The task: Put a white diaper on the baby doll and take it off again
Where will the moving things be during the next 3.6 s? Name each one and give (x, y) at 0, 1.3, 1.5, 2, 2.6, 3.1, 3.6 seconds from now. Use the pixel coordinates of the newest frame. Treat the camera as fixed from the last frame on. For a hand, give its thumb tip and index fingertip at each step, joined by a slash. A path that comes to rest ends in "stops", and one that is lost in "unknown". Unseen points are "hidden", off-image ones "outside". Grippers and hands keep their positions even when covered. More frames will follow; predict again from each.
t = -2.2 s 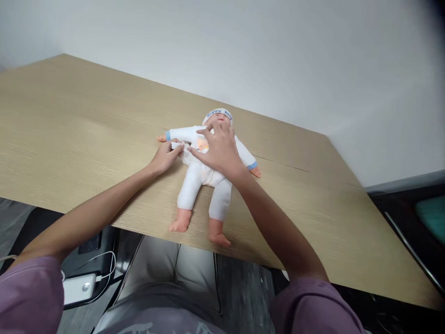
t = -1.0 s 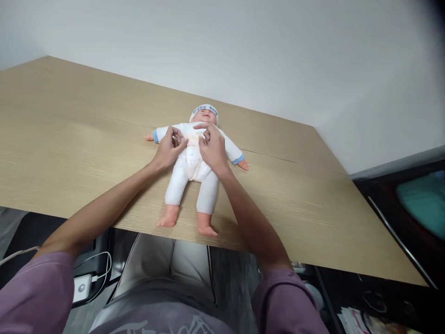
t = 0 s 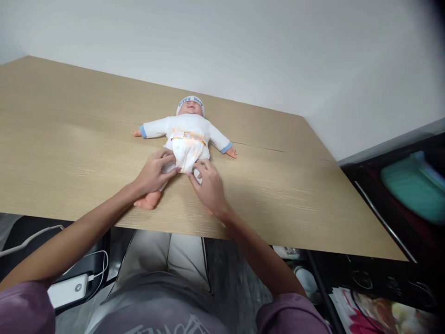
baby doll in white outfit: (187, 140) (187, 140) (187, 140) (189, 141) (211, 288) (177, 310) (176, 310)
white diaper: (186, 152) (187, 156) (188, 155) (189, 155) (243, 302) (198, 304) (193, 297)
left hand: (181, 169)/(176, 168) (180, 162)/(180, 159) (176, 164)/(177, 161) (167, 135)/(160, 123) (148, 301)/(145, 273) outside/(131, 301) (181, 317)/(184, 293)
right hand: (190, 173)/(189, 172) (195, 165)/(199, 169) (199, 173)/(200, 170) (212, 140)/(220, 131) (233, 229)/(222, 213) (194, 258)/(185, 241) (201, 271)/(199, 272)

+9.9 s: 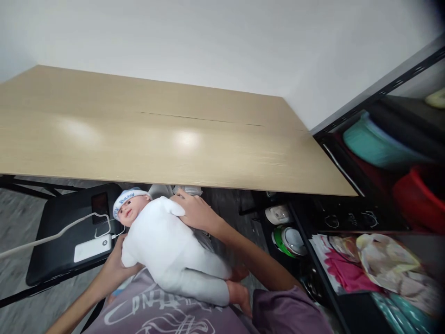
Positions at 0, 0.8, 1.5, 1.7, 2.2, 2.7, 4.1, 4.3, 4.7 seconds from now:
baby doll in white outfit: (170, 249) (181, 171) (184, 124) (184, 122) (182, 119) (181, 113) stops
left hand: (144, 257)/(135, 238) (157, 153)/(148, 151) (165, 114)/(155, 114) (166, 114)/(156, 110) (158, 117)/(150, 108) (177, 223)/(179, 209) (174, 212)/(172, 217) (176, 214)/(174, 217) (170, 221)/(170, 220)
right hand: (178, 210)/(172, 205) (211, 159)/(214, 154) (201, 117)/(207, 116) (201, 116)/(207, 114) (207, 121)/(215, 113) (203, 223)/(202, 222) (194, 210)/(198, 201) (195, 202)/(202, 186) (167, 181)/(174, 162)

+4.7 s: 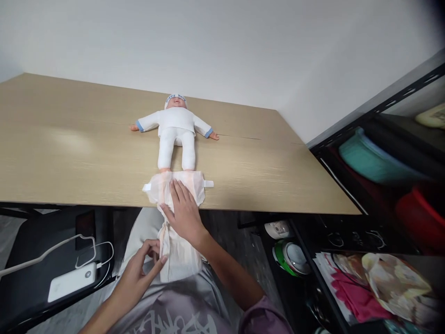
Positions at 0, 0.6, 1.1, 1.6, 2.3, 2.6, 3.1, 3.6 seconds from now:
baby doll in white outfit: (177, 130) (177, 130) (177, 130) (177, 130) (178, 128) (176, 116) (178, 112) (175, 117)
white diaper: (178, 223) (176, 206) (174, 204) (175, 207) (174, 205) (178, 206) (172, 163) hidden
left hand: (163, 253)/(163, 251) (149, 195)/(147, 191) (149, 196)/(139, 194) (144, 175)/(143, 165) (187, 167)/(194, 167) (188, 136)/(197, 128) (189, 112)/(193, 113) (186, 136)/(194, 126)
right hand: (161, 203)/(169, 181) (159, 210)/(167, 188) (159, 210)/(167, 188) (163, 205)/(165, 189) (166, 203)/(169, 182) (165, 188)/(168, 170) (163, 141)/(167, 132) unknown

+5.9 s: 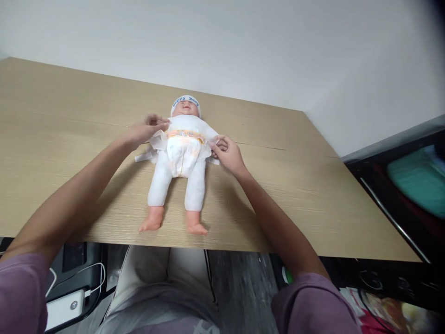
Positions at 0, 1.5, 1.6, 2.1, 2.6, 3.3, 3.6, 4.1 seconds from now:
white diaper: (183, 153) (181, 154) (181, 153) (180, 154) (179, 162) (180, 160) stops
left hand: (168, 123)/(165, 120) (181, 133)/(179, 121) (170, 132)/(166, 126) (152, 140)/(145, 141) (148, 148)/(134, 152) (168, 134)/(163, 135) (169, 134)/(160, 140) (174, 176)/(171, 179)
right hand: (209, 143)/(211, 143) (201, 155)/(195, 137) (201, 155)/(194, 137) (198, 153)/(195, 136) (161, 145)/(161, 143) (169, 135)/(163, 120) (177, 133)/(167, 122) (187, 186)/(185, 187)

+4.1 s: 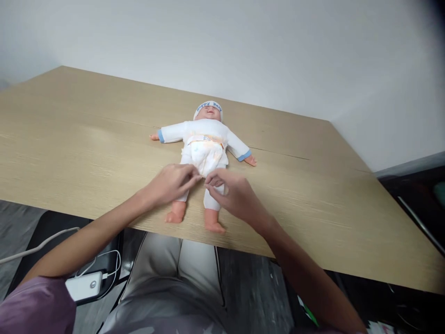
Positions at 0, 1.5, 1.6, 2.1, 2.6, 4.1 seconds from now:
left hand: (199, 173)/(194, 176) (200, 171)/(191, 167) (200, 170)/(188, 164) (202, 167)/(193, 168) (201, 160)/(200, 158) (185, 164)/(182, 150)
right hand: (210, 183)/(209, 184) (205, 175)/(212, 169) (208, 172)/(217, 166) (208, 171)/(211, 172) (210, 168)/(214, 174) (224, 177)/(230, 159)

